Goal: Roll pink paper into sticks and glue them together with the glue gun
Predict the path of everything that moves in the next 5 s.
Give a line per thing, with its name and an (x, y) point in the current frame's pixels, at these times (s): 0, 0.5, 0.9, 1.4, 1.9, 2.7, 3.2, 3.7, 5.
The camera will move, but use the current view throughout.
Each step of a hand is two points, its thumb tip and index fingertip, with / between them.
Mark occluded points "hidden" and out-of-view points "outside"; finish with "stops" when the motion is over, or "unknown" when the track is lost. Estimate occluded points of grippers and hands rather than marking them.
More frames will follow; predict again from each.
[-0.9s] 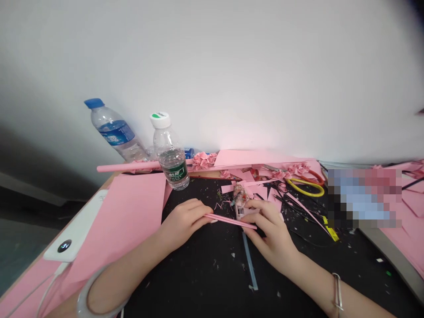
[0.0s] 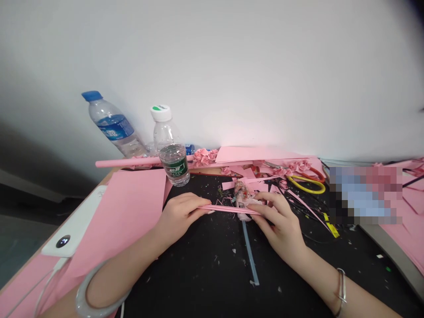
folded pink paper sticks: (230, 209) (229, 211) (230, 211) (232, 214) (232, 220) (232, 222) (234, 211) (236, 212) (226, 209)
left hand: (209, 208)/(212, 205) (209, 209)/(212, 208) (209, 211)/(212, 210) (212, 214)/(215, 213) (216, 220)/(219, 220) (219, 222)/(221, 221) (212, 212)/(215, 211) (215, 217)/(222, 213) (227, 213)/(235, 195)
right hand: (257, 211)/(248, 208) (258, 212)/(250, 210) (255, 215)/(248, 213) (255, 217)/(247, 214) (254, 223)/(246, 220) (252, 224)/(245, 223) (258, 215)/(252, 206) (262, 211)/(257, 202) (231, 208)/(221, 219)

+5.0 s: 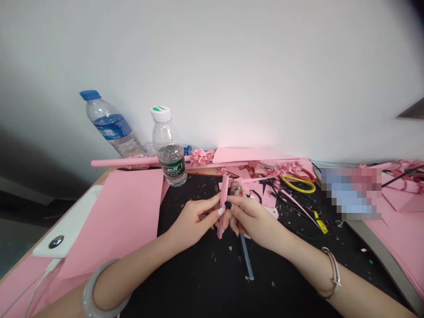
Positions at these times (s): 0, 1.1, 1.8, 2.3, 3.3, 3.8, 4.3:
left hand: (223, 211)/(231, 193) (223, 213)/(228, 192) (222, 210)/(225, 185) (220, 214)/(228, 188) (219, 213)/(224, 183) (220, 215)/(222, 181) (222, 208)/(221, 179)
right hand: (227, 205)/(218, 216) (229, 208)/(232, 211) (229, 207)/(221, 195) (227, 211)/(216, 191) (227, 212)/(214, 207) (227, 216)/(218, 216) (222, 209)/(213, 194)

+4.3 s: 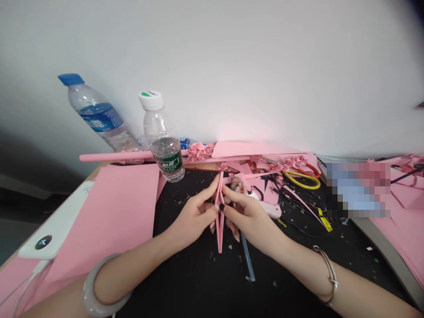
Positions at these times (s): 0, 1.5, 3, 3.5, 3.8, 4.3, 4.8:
folded pink paper sticks: (220, 211) (223, 217) (220, 228) (220, 228) (220, 226) (220, 223) (221, 220)
left hand: (222, 207)/(221, 175) (222, 202)/(226, 209) (216, 214)/(223, 229) (214, 212)/(222, 231) (213, 207)/(219, 233) (217, 204)/(215, 228) (220, 203)/(219, 225)
right hand: (222, 208)/(212, 192) (221, 210)/(224, 201) (222, 224)/(221, 228) (223, 224)/(223, 229) (220, 221)/(221, 228) (223, 216)/(220, 221) (224, 206)/(224, 222)

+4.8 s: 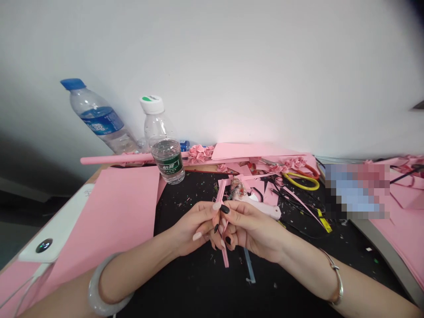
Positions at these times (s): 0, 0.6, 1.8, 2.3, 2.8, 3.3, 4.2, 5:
folded pink paper sticks: (221, 222) (221, 218) (225, 214) (226, 212) (227, 198) (235, 185) (210, 168) (198, 164)
pale pink hot glue gun: (242, 198) (242, 198) (242, 198) (242, 198) (242, 198) (242, 198) (259, 194) (261, 205)
left hand: (219, 205)/(219, 227) (215, 199)/(222, 223) (228, 201)/(225, 228) (226, 201)/(221, 228) (223, 199)/(226, 196) (233, 214)/(231, 205) (218, 197)/(213, 188) (215, 193)/(210, 186)
right hand: (223, 208)/(224, 224) (226, 200)/(225, 218) (223, 205)/(226, 222) (223, 207)/(226, 221) (231, 188)/(232, 196) (235, 190)/(237, 189) (264, 207)/(258, 198) (262, 210)/(257, 201)

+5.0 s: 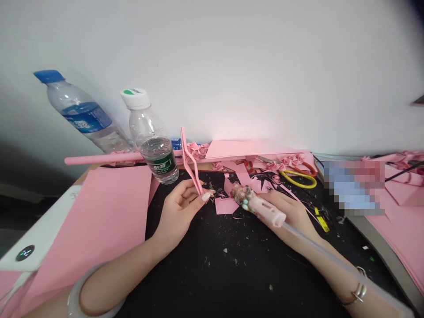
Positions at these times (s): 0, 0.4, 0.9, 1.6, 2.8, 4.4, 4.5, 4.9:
folded pink paper sticks: (190, 163) (193, 164) (198, 165) (218, 179) (218, 180) (227, 190) (227, 190) (220, 177)
pale pink hot glue gun: (256, 205) (244, 217) (247, 214) (254, 210) (250, 212) (276, 190) (278, 190) (258, 204)
left hand: (208, 194)/(204, 185) (211, 198)/(207, 191) (213, 199)/(208, 191) (217, 209)/(218, 199) (217, 210)/(214, 193) (223, 222)/(221, 203) (223, 222)/(221, 203) (215, 208)/(209, 191)
right hand: (258, 209)/(253, 200) (255, 218)/(245, 209) (256, 215)/(247, 206) (254, 220)/(252, 218) (252, 222)/(254, 226) (270, 202)/(270, 213) (271, 202)/(267, 208) (266, 215)/(259, 193)

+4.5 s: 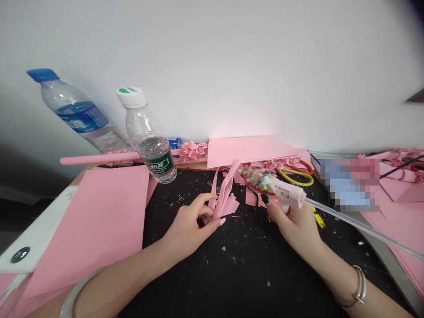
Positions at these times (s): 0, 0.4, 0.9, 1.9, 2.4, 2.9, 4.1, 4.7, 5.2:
folded pink paper sticks: (225, 189) (218, 176) (221, 174) (235, 210) stops
pale pink hot glue gun: (275, 188) (256, 202) (244, 196) (238, 194) stops
left hand: (221, 220)/(219, 202) (214, 207)/(207, 190) (209, 206)/(204, 195) (213, 215)/(217, 212) (214, 215)/(218, 212) (214, 215)/(218, 211) (208, 211)/(216, 207) stops
right hand: (268, 200)/(265, 206) (263, 213)/(257, 192) (267, 204)/(260, 180) (262, 208)/(258, 206) (262, 208)/(257, 206) (262, 208)/(257, 206) (258, 207)/(253, 204) (260, 207)/(255, 208) (260, 208)/(255, 208)

